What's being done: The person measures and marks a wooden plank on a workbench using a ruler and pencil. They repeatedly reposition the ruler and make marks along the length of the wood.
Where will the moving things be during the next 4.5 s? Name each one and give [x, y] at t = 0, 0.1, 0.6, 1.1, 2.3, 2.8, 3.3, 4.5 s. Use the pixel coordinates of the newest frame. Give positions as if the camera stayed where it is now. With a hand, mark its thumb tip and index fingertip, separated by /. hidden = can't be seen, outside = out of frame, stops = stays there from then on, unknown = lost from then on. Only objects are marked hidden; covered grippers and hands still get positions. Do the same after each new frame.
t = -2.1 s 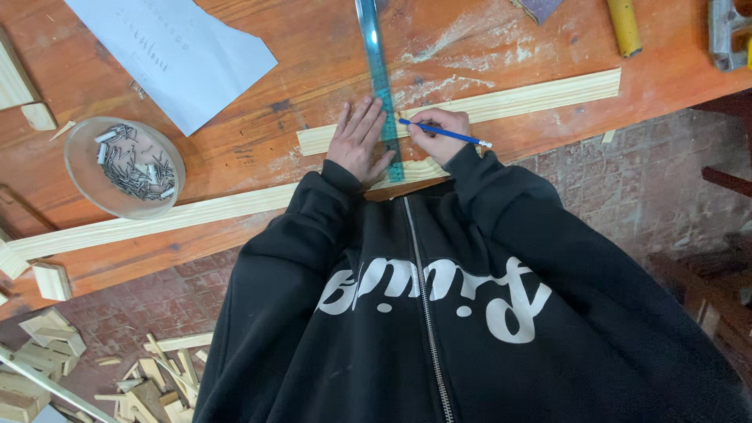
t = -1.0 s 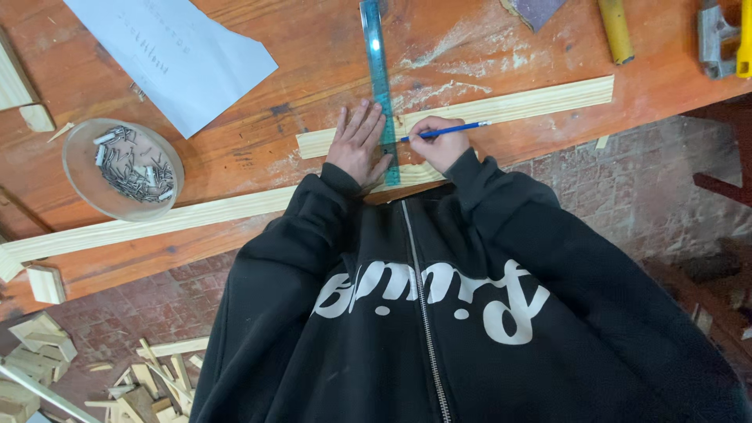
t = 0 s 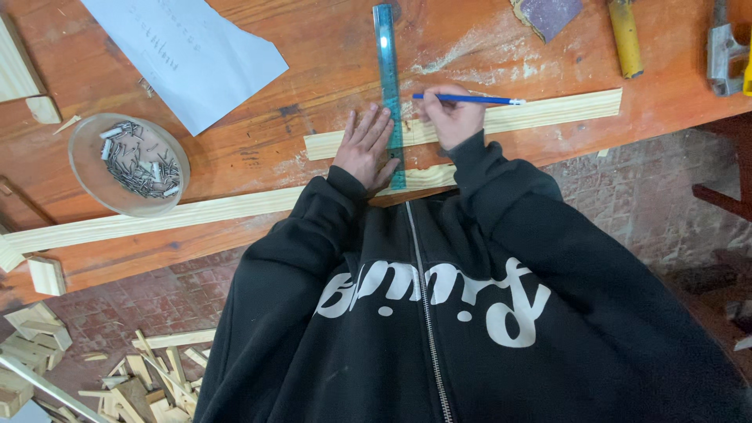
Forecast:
teal plastic ruler: [390, 96] [390, 96] [391, 97] [376, 105] [353, 123] [362, 86] [364, 52] [386, 15]
blue pencil: [468, 99] [465, 101] [491, 110] [420, 168] [394, 154] [390, 105] [428, 48] outside
left hand: [400, 159]/[394, 121] [399, 159]/[394, 121] [399, 159]/[392, 123] [379, 147]/[380, 128] [349, 106]/[353, 101] [338, 75]/[352, 68] [322, 62]/[321, 76] [360, 39]/[335, 24]
right hand: [426, 94]/[425, 89] [424, 108]/[420, 110] [466, 83]/[457, 74] [385, 168]/[404, 154] [374, 141]/[376, 116] [395, 94]/[389, 66] [434, 50]/[427, 16] outside

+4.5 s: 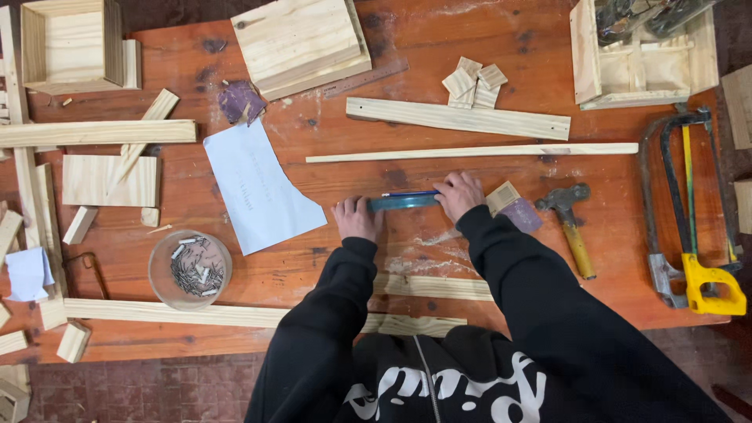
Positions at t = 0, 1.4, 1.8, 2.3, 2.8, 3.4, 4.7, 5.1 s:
short pine plank: [476, 290] [452, 286] [443, 292] [428, 300] [431, 303] [436, 299] [452, 178] [450, 176]
left hand: [383, 211]/[367, 199] [388, 294]/[378, 271] [379, 306]/[371, 289] [361, 306]/[350, 280] [367, 308]/[354, 287] [373, 304]/[362, 283] [390, 195]/[378, 173] [391, 192]/[383, 165]
right hand: [438, 196]/[434, 188] [454, 298]/[450, 274] [444, 303]/[440, 275] [422, 308]/[424, 284] [428, 309]/[431, 289] [434, 307]/[440, 289] [454, 188]/[458, 177] [455, 184]/[460, 180]

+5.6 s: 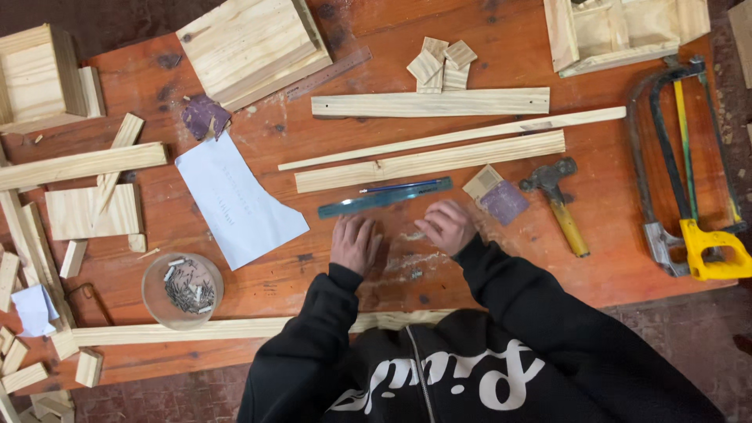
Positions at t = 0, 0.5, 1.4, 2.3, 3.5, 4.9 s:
teal plastic ruler: [385, 197] [385, 197] [385, 197] [385, 197] [376, 199] [371, 222]
long pine plank: [264, 328] [264, 328] [263, 335] [314, 317] stops
left hand: [381, 235]/[373, 221] [371, 299]/[362, 290] [353, 327]/[346, 313] [401, 296]/[391, 284] [383, 222]/[376, 219] [344, 220]/[348, 215]
right hand: [415, 223]/[426, 224] [417, 294]/[426, 296] [425, 318]/[421, 299] [461, 284]/[457, 273] [423, 197]/[418, 188] [406, 223]/[412, 209]

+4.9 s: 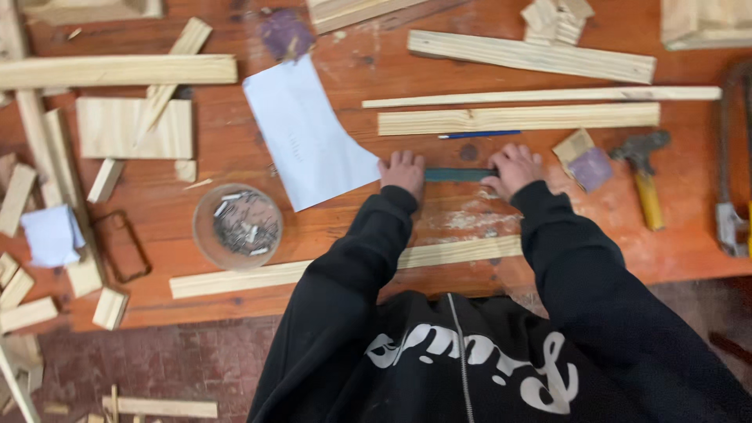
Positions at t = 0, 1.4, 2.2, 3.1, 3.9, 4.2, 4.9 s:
teal plastic ruler: [452, 175] [513, 222] [452, 255] [478, 245] [445, 259] [431, 260] [371, 283]
long pine plank: [388, 260] [391, 266] [402, 265] [494, 267] [525, 269] [526, 267] [509, 265]
left hand: [416, 172]/[419, 168] [391, 251]/[371, 229] [398, 280]/[393, 265] [425, 283]/[427, 265] [469, 278]/[467, 270] [439, 284]/[433, 281] [318, 289]/[304, 284]
right hand: [483, 182]/[492, 168] [519, 241]/[527, 216] [466, 274]/[466, 244] [497, 266]/[498, 243] [465, 266]/[461, 246] [452, 267]/[448, 249] [379, 290]/[377, 272]

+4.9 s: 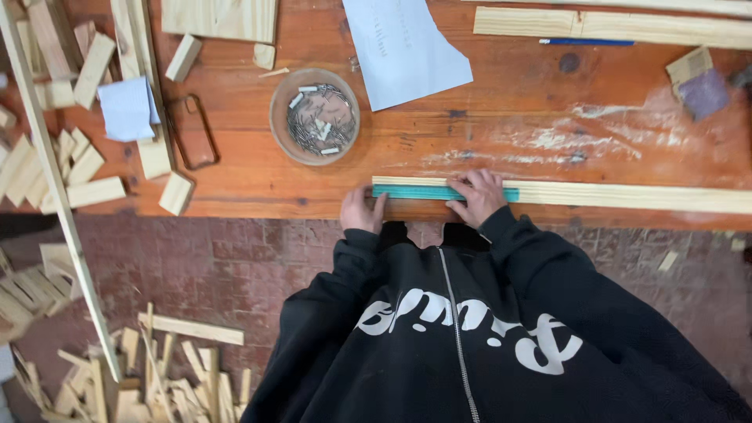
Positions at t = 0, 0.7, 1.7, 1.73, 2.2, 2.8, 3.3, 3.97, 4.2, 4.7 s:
blue pencil: [586, 42] [586, 42] [586, 42] [586, 42] [586, 42] [586, 42] [586, 42] [578, 44] [563, 70] [617, 124]
left hand: [386, 196]/[372, 189] [380, 196]/[370, 192] [381, 197]/[370, 196] [381, 197]/[369, 197] [381, 197]/[365, 195] [430, 208]/[438, 197] [443, 211]/[440, 198] [480, 198]/[444, 190] [480, 201]/[444, 191] [473, 205]/[443, 191]
right hand: [449, 204]/[450, 185] [442, 201]/[442, 190] [440, 200]/[444, 189] [440, 200]/[444, 189] [439, 200]/[444, 189] [441, 201]/[442, 192] [445, 201]/[449, 185] [580, 72]/[590, 45] [576, 78]/[580, 65] [600, 99]/[605, 87]

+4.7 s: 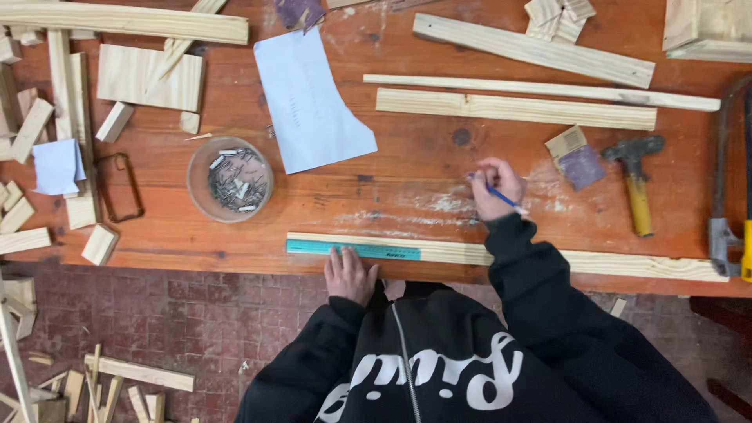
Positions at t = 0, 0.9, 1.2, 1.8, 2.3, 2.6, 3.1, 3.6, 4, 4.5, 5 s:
blue pencil: [498, 195] [418, 264] [446, 259] [459, 258] [456, 254] [456, 255] [457, 256] [457, 256] [470, 260] [413, 285] [415, 278]
left hand: [379, 263]/[352, 249] [368, 275]/[351, 250] [371, 278]/[353, 250] [373, 283]/[368, 253] [376, 280]/[369, 252] [377, 282]/[370, 252] [378, 280]/[372, 253] [376, 281]/[372, 253] [378, 280]/[372, 253] [352, 264]/[334, 240] [310, 256]/[289, 243]
right hand: [480, 173]/[479, 164] [404, 241]/[401, 235] [414, 239]/[418, 238] [426, 250]/[429, 245] [421, 249]/[424, 246] [422, 250]/[426, 246] [423, 250]/[427, 248] [423, 251]/[426, 248] [430, 248]/[432, 247] [400, 265]/[408, 253] [407, 261]/[411, 247]

